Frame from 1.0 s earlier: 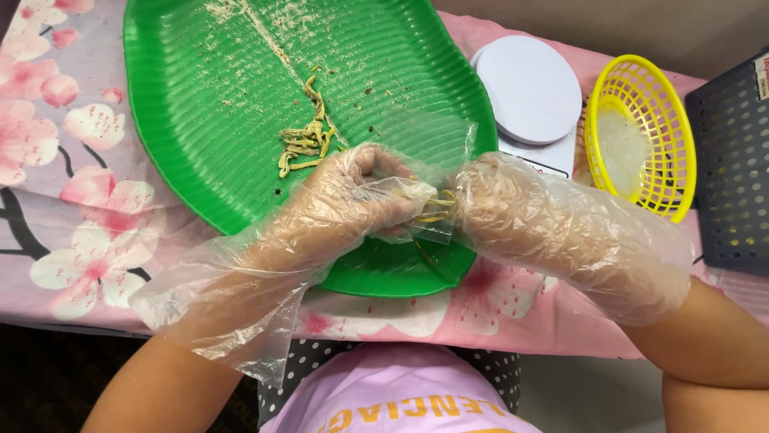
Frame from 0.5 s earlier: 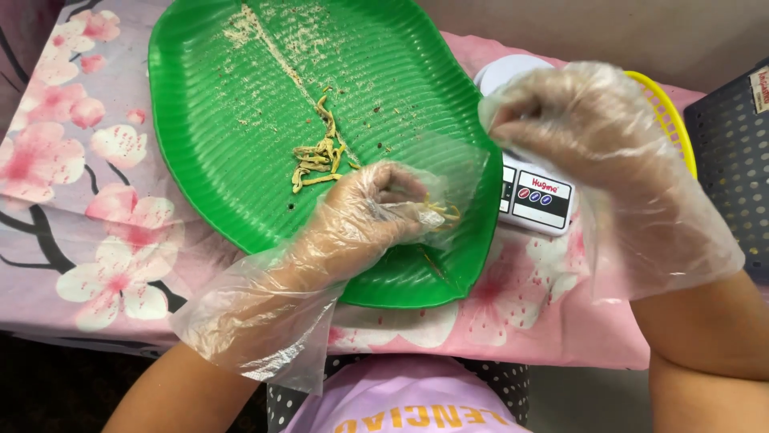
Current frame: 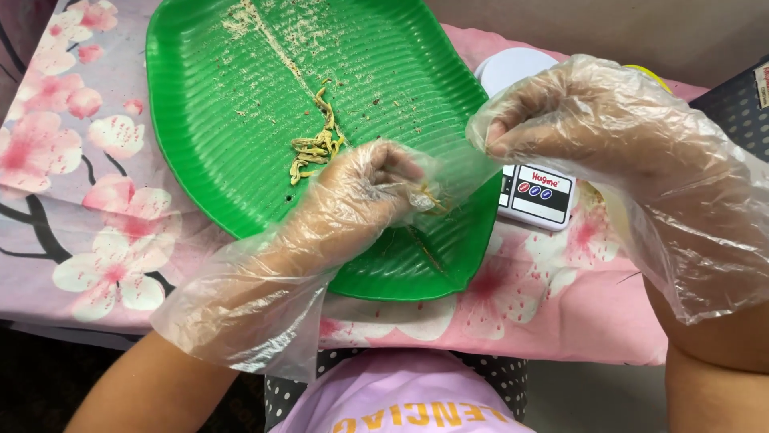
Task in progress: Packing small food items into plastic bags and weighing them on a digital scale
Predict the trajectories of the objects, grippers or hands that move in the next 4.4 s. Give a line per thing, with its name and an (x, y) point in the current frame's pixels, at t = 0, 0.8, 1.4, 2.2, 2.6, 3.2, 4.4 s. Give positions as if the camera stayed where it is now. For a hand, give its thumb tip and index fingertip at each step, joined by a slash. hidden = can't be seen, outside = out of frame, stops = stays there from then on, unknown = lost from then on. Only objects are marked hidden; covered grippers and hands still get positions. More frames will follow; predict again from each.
small clear plastic bag: (447, 174) (450, 164) (441, 160) (439, 154) (409, 111) (514, 88) (580, 83)
bunch of yellow-green food strips: (429, 200) (429, 185) (428, 177) (426, 172) (418, 148) (497, 119) (579, 92)
left hand: (424, 204)/(419, 181) (403, 183)/(444, 150) (397, 181)/(438, 146) (405, 173)/(429, 138) (427, 149)/(405, 127) (408, 115)/(389, 116) (495, 27)/(501, 43)
right hand: (496, 148)/(501, 152) (507, 129)/(504, 136) (468, 116)/(462, 123) (485, 104)/(459, 123) (446, 117)/(454, 109) (549, 104)/(550, 90) (674, 54)/(725, 0)

